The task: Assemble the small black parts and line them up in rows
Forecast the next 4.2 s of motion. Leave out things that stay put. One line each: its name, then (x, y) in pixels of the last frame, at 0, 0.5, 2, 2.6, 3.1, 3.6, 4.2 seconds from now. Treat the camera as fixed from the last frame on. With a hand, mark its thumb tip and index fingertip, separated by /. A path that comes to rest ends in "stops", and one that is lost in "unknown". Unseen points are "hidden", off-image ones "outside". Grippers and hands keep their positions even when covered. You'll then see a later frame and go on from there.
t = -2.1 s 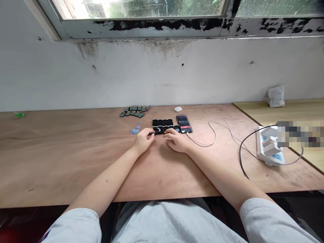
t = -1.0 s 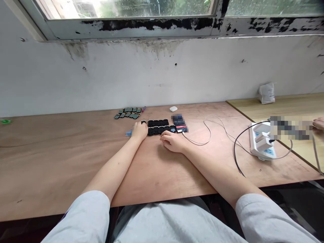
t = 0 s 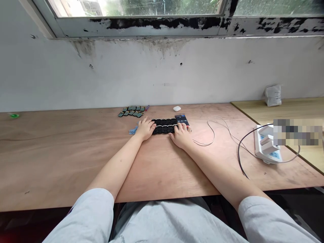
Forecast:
black plastic shell: (176, 127) hidden (142, 127) (139, 125) (149, 129) (151, 129) (153, 131)
left hand: (154, 125)/(155, 123) (154, 144)/(156, 143) (139, 129)/(140, 128) (138, 129)/(137, 128) (150, 136)/(150, 133) (151, 139)/(153, 133) (141, 132)/(142, 129)
right hand: (169, 133)/(173, 129) (168, 134)/(171, 134) (163, 142)/(161, 141) (163, 142)/(163, 144) (163, 142)/(162, 144) (167, 135)/(167, 135) (166, 132)/(170, 124)

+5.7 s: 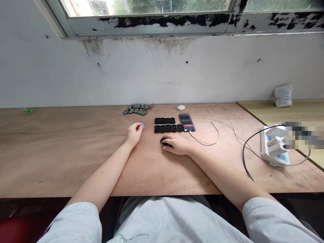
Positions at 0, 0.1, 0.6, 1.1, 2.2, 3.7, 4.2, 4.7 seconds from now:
black plastic shell: (165, 142) (164, 142) (164, 141) (164, 141) (164, 141) (151, 119) (158, 120) (158, 121)
black plastic shell: (180, 128) (180, 128) (180, 128) (180, 128) (180, 128) (180, 128) (180, 128) (189, 125)
small blue insert: (143, 126) (149, 130) (161, 141) hidden (162, 141) hidden hidden (158, 122)
left hand: (142, 126)/(143, 125) (149, 129)/(148, 128) (161, 139)/(162, 139) (162, 146)/(166, 141) (159, 143)/(163, 142) (152, 121)/(150, 122) (158, 116)/(157, 121) (141, 124)/(140, 125)
right hand: (164, 148)/(162, 144) (165, 147)/(161, 143) (168, 143)/(165, 141) (167, 144)/(164, 141) (167, 143)/(164, 141) (170, 138)/(166, 134) (175, 132)/(175, 129) (173, 133)/(176, 132)

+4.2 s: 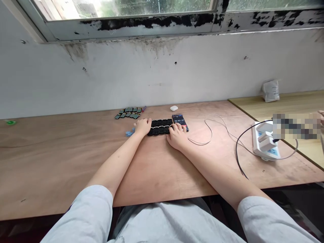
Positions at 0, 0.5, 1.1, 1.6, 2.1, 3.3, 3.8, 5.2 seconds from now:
black plastic shell: (172, 127) (173, 128) (155, 145) (157, 144) (156, 145) (158, 143) (158, 142) (149, 131)
small blue insert: hidden hidden (135, 126) hidden hidden hidden hidden (150, 133)
left hand: (150, 119)/(150, 124) (133, 128)/(132, 129) (135, 130)/(136, 129) (154, 143)/(160, 138) (155, 148)/(159, 144) (153, 146)/(158, 144) (154, 145)/(158, 144) (149, 136)/(149, 131)
right hand: (168, 135)/(169, 131) (166, 135)/(169, 134) (159, 149)/(156, 145) (161, 146)/(158, 142) (161, 146)/(159, 143) (162, 146)/(157, 142) (162, 145)/(156, 141) (165, 132)/(168, 127)

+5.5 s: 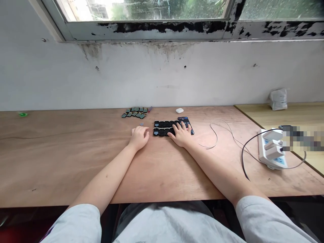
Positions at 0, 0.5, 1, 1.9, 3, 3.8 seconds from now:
black plastic shell: (176, 122) (178, 127) (173, 134) (163, 146) stops
small blue insert: hidden hidden hidden (155, 137) (163, 146) hidden
left hand: (148, 132)/(149, 128) (145, 127)/(144, 125) (145, 129)/(146, 129) (157, 139)/(157, 139) (161, 145)/(161, 145) (161, 149)/(165, 148)
right hand: (169, 133)/(173, 125) (170, 135)/(174, 131) (167, 144)/(169, 145) (167, 148)/(162, 143) stops

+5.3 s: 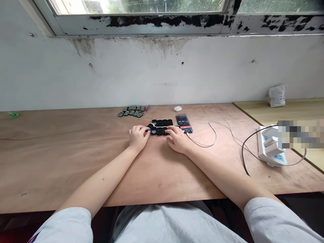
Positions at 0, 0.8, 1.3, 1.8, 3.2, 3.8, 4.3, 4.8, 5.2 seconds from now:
black plastic shell: (177, 127) (177, 127) hidden hidden (160, 144) stops
left hand: (149, 131)/(150, 130) (151, 125)/(150, 126) (154, 126)/(154, 123) (130, 130)/(131, 130) (156, 143)/(159, 143) (155, 149)/(159, 146) (156, 148)/(160, 145) stops
right hand: (168, 138)/(164, 132) (168, 134)/(171, 134) (169, 133)/(173, 131) (164, 140)/(169, 141) (163, 146)/(159, 141) stops

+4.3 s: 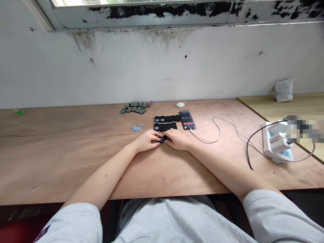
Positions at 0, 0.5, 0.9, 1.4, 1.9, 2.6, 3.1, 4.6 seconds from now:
black plastic shell: (178, 118) (178, 118) (178, 118) (178, 118) (178, 118) (178, 118) (179, 116) (167, 142)
black plastic shell: (163, 139) (163, 138) (163, 139) (148, 124) (155, 127) stops
small blue insert: hidden hidden hidden (147, 127) (155, 128) stops
left hand: (159, 144)/(163, 141) (159, 142)/(163, 141) (159, 142)/(163, 140) (150, 129)/(148, 128) (155, 133)/(155, 129) (156, 135)/(157, 129) (141, 126)/(140, 124) (142, 124)/(141, 125)
right hand: (166, 141)/(162, 136) (165, 141)/(162, 136) (165, 141)/(162, 136) (169, 135)/(164, 129) (170, 132)/(171, 131) (171, 128)/(174, 126) (169, 129)/(174, 121) (163, 148)/(161, 144)

